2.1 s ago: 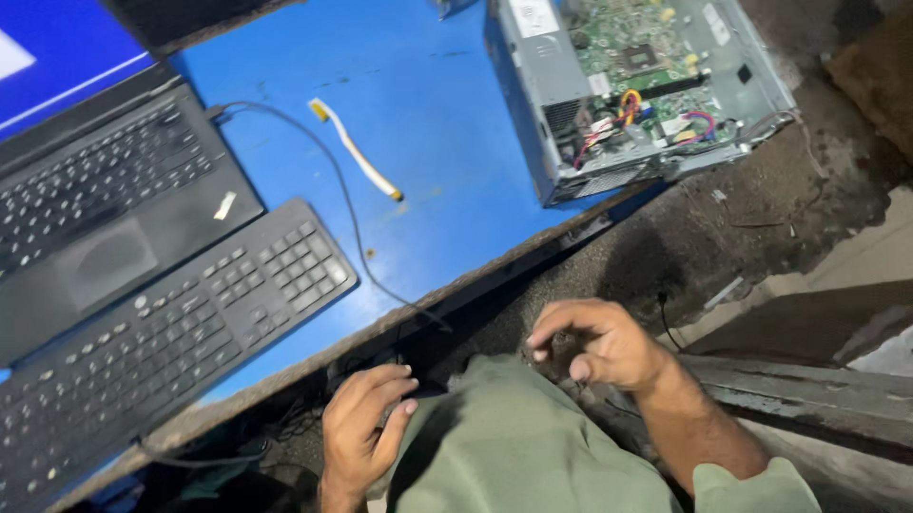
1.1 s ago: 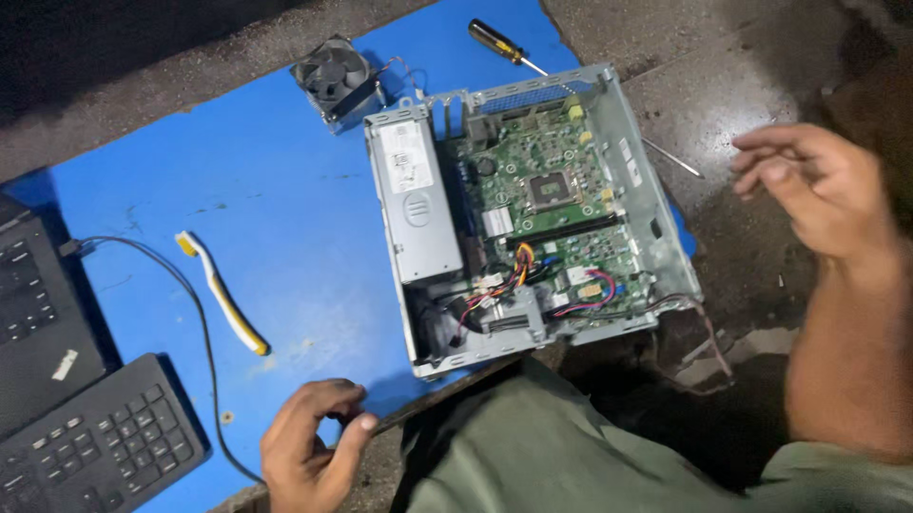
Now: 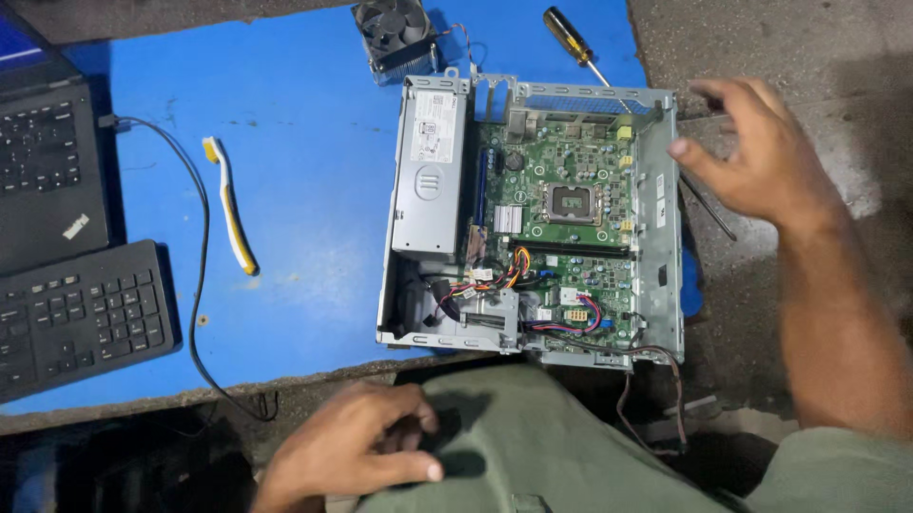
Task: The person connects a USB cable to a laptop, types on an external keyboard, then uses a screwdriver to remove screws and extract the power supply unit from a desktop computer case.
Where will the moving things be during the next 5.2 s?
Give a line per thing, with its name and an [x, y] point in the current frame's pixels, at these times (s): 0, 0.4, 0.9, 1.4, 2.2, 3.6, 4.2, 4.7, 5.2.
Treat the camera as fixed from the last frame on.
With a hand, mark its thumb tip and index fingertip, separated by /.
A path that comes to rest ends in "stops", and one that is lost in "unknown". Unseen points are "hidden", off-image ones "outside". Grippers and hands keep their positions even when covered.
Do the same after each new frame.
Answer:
open desktop computer case: [531, 221] [534, 213] [568, 275] [497, 270] [498, 269] [457, 186] [445, 190] stops
grey metal power supply unit: [429, 171] [433, 154] [489, 172] [497, 180] [536, 179] [555, 180] [553, 190] stops
long screwdriver with yellow and black handle: [625, 108] [625, 108] [625, 108] [625, 108] [625, 108] [625, 108] [616, 117] [664, 94] [703, 321]
black CPU cooler fan with heatsink: [395, 34] [395, 34] [395, 34] [395, 34] [395, 34] [395, 34] [399, 19] [255, 33] [96, 48]
left hand: [440, 477]/[427, 420] [469, 432]/[466, 354] outside/[446, 383] [282, 397]/[342, 280] [327, 443]/[312, 389] [259, 78]/[259, 47] [395, 54]/outside unknown
right hand: [672, 153]/[704, 90] [648, 100]/[671, 85] [752, 178]/[789, 164] [670, 322]/[721, 288] [644, 291]/[687, 246] [619, 306]/[616, 223] [686, 194]/[704, 173] [710, 200]/[698, 205] [731, 280]/[714, 297]

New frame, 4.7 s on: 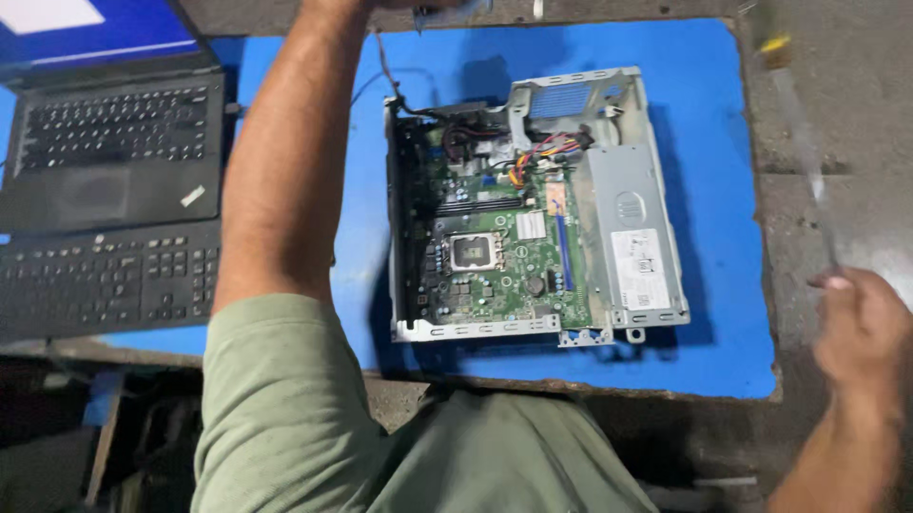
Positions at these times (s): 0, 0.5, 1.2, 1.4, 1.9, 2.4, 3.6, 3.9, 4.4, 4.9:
long screwdriver with yellow and black handle: [806, 157] [798, 424] outside outside outside outside outside outside outside outside
black CPU cooler fan with heatsink: [386, 45] [257, 45] [265, 75] [268, 85] stops
right hand: [840, 288]/[822, 290] [846, 386]/[819, 399] outside outside/[676, 512] outside outside outside outside outside outside

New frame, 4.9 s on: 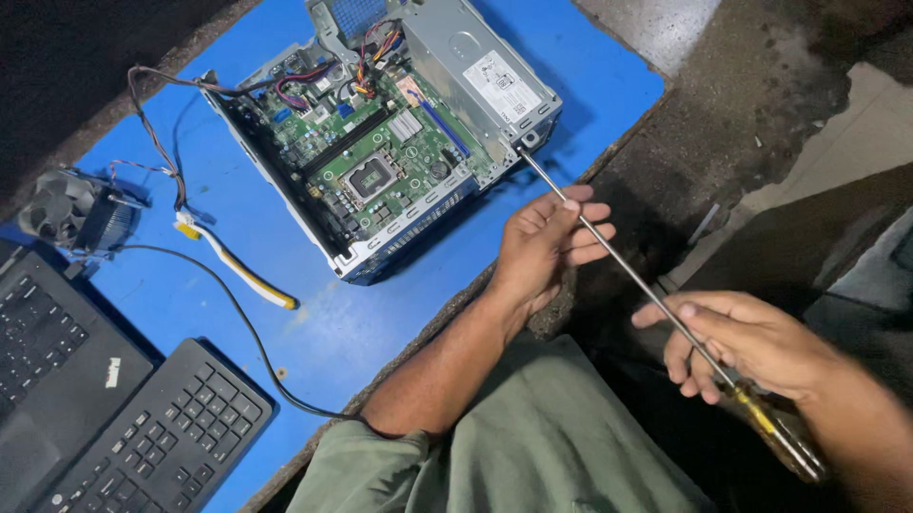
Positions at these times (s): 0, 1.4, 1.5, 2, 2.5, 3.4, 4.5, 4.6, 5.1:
open desktop computer case: [382, 131] [382, 131] [382, 131] [382, 131] [382, 131] [379, 105] [374, 87] [372, 94] [351, 83]
grey metal power supply unit: [482, 68] [482, 68] [482, 68] [482, 68] [482, 68] [482, 68] [465, 52] [461, 52] [435, 28]
long screwdriver with yellow and black handle: [671, 313] [679, 293] [681, 294] [690, 290] [666, 263] [739, 266] [677, 252] [677, 247] [650, 169]
left hand: [570, 202]/[586, 194] [565, 151]/[576, 139] [568, 150]/[578, 138] [567, 143]/[574, 142] [580, 158]/[586, 176] [442, 182]/[407, 193] [413, 164]/[373, 170] [414, 157]/[372, 167] [495, 187]/[475, 176]
right hand: [685, 318]/[664, 322] [666, 283]/[646, 273] [668, 283]/[648, 273] [707, 279]/[659, 272] [713, 341]/[712, 304] [741, 287]/[743, 290] [641, 229]/[637, 241] [638, 220]/[640, 229] [647, 178]/[649, 185]

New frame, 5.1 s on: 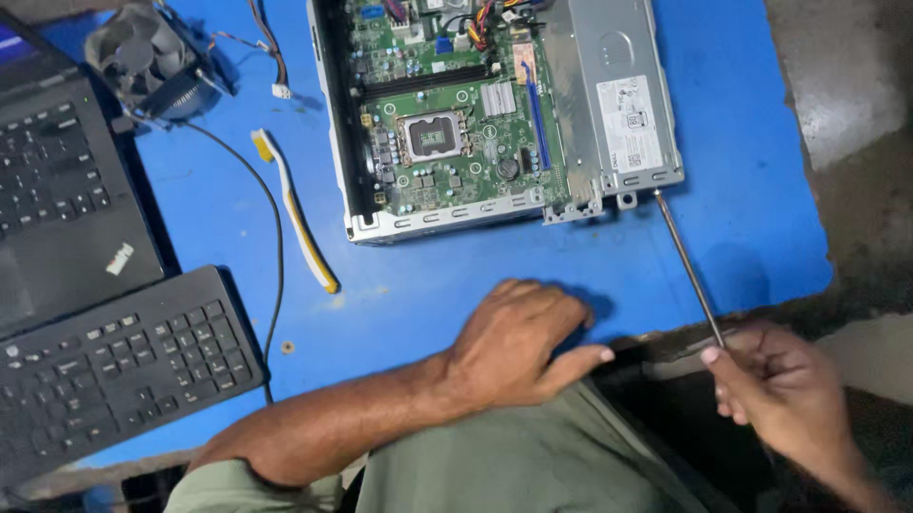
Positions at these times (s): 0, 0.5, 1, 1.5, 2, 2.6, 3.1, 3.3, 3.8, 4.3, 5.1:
long screwdriver with yellow and black handle: [722, 346] [709, 321] [713, 344] [710, 348] [694, 316] [692, 321] [705, 372] [702, 383] [679, 363] [678, 368] [680, 371]
left hand: [604, 344]/[584, 309] [692, 255]/[687, 278] [658, 200]/[686, 211] [649, 203]/[668, 211] [637, 305]/[643, 281] [677, 319]/[669, 274] [652, 294]/[648, 277] [649, 285]/[643, 279] [610, 180]/[622, 154] [594, 176]/[542, 169] [615, 246]/[627, 225]
right hand: [715, 355]/[710, 357] [709, 351]/[715, 352] [717, 387]/[717, 378] [705, 384]/[708, 373] [696, 342]/[669, 346] [684, 332]/[656, 336] [709, 368]/[657, 364] [709, 403]/[656, 389] [667, 411]/[672, 382] [687, 404]/[662, 399] [679, 389]/[672, 402]

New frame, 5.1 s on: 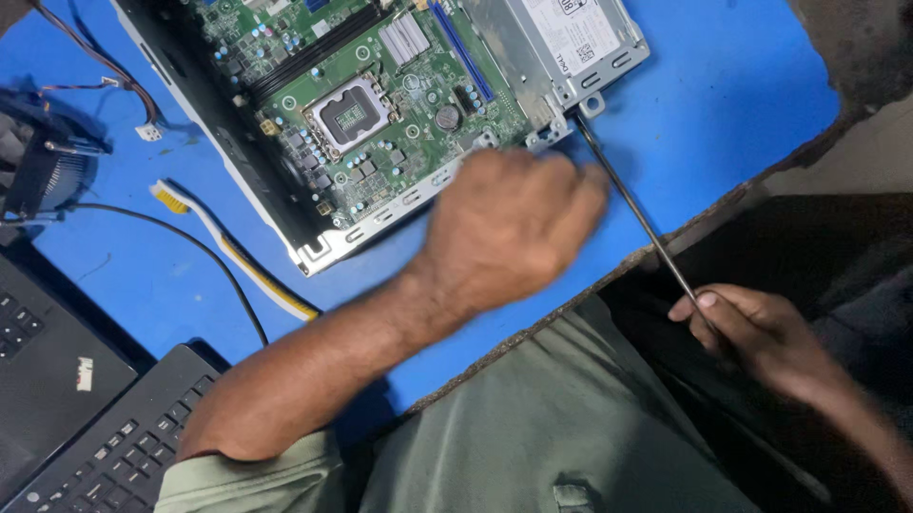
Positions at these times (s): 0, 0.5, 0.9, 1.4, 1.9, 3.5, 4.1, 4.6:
grey metal power supply unit: [571, 31] [571, 31] [571, 31] [571, 31] [571, 31] outside outside outside
long screwdriver with yellow and black handle: [688, 292] [675, 309] [685, 300] [692, 274] [806, 205] outside stops
left hand: [574, 193]/[580, 165] [645, 270]/[634, 263] [653, 259]/[636, 250] [618, 143]/[608, 113] [655, 191]/[647, 170] [552, 84]/[543, 97] [555, 61]/[546, 83] [542, 58]/[534, 78]
right hand: [692, 302]/[688, 316] [694, 297]/[675, 310] [693, 293]/[675, 294] [691, 282]/[682, 269] [796, 223]/[784, 214] outside outside outside

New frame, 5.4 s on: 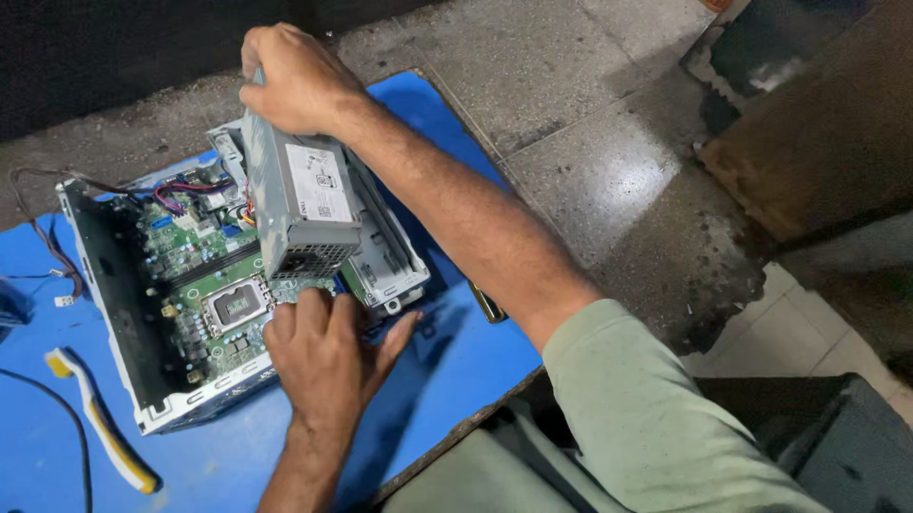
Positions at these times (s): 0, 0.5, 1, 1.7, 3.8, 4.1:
grey metal power supply unit: [300, 182] [262, 178] [128, 206] [51, 232] hidden outside
left hand: [405, 311]/[348, 315] [337, 254]/[214, 216] [126, 207]/[70, 215] [84, 216]/[65, 221] unknown
right hand: [252, 84]/[258, 64] [261, 101]/[273, 102] unknown

